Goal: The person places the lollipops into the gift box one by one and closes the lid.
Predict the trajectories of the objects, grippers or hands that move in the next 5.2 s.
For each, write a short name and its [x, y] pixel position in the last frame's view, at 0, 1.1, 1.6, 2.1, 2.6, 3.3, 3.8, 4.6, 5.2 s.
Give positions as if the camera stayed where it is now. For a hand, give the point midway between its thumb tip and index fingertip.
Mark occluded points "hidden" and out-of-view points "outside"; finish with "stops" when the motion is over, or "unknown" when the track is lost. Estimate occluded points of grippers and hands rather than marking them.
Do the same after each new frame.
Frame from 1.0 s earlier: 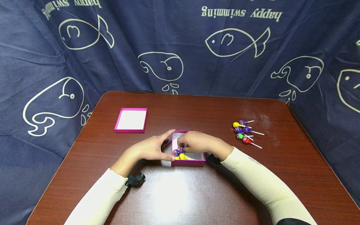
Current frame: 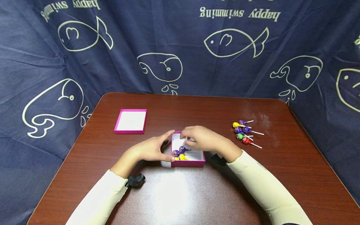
red lollipop: [246, 141] hidden [245, 141] [245, 141] [241, 140] [233, 138] [222, 135] [192, 134] [179, 140]
right hand: [186, 142] [245, 138] [248, 142] [247, 143] [243, 143] [235, 140] [225, 138] [194, 136] [182, 142]

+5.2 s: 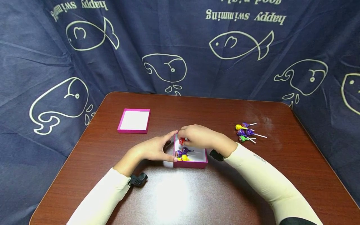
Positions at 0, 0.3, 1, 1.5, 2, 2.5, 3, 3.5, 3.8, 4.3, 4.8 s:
right hand: [185, 143] [184, 146] [183, 147] [183, 147] [188, 137] [207, 129] [227, 128] [242, 132] [246, 137] [246, 140] [244, 141]

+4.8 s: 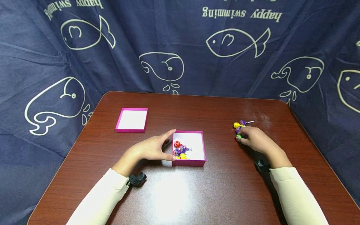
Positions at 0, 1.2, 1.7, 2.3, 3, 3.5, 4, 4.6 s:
green lollipop: [238, 137] [226, 133] [220, 130] [201, 130] [185, 137] [183, 140] stops
right hand: [242, 139] [229, 135] [222, 133] [203, 132] [188, 140] [186, 144] stops

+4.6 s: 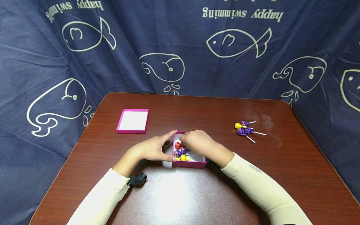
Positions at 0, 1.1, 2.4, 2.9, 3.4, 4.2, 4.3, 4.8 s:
purple lollipop: [241, 132] [241, 132] [241, 132] [241, 132] [240, 131] [237, 131] [236, 131] [224, 131]
right hand: [189, 144] [188, 145] [210, 127] [239, 123] [243, 131] [239, 133] [237, 134] [227, 134]

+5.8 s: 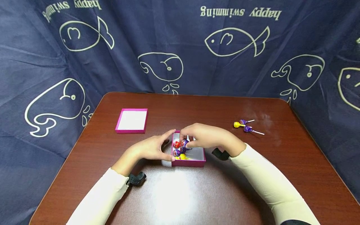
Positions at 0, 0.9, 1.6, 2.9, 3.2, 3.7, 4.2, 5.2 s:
purple lollipop: [185, 143] [179, 153] stops
purple lollipop: [247, 129] [247, 129] [247, 129] [247, 129] [247, 129] [247, 129] [248, 128] [240, 126]
right hand: [188, 145] [183, 156] [182, 156] [214, 129] [234, 125] [248, 127] [249, 129] [243, 128]

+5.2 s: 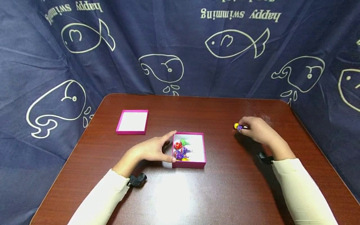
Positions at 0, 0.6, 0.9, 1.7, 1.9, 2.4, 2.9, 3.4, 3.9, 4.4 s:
purple lollipop: [240, 128] [211, 129] [195, 133] [180, 146] stops
right hand: [243, 130] [213, 131] [198, 136] [183, 147] [183, 148] [182, 148] [193, 133] [227, 120] [239, 122] [239, 126]

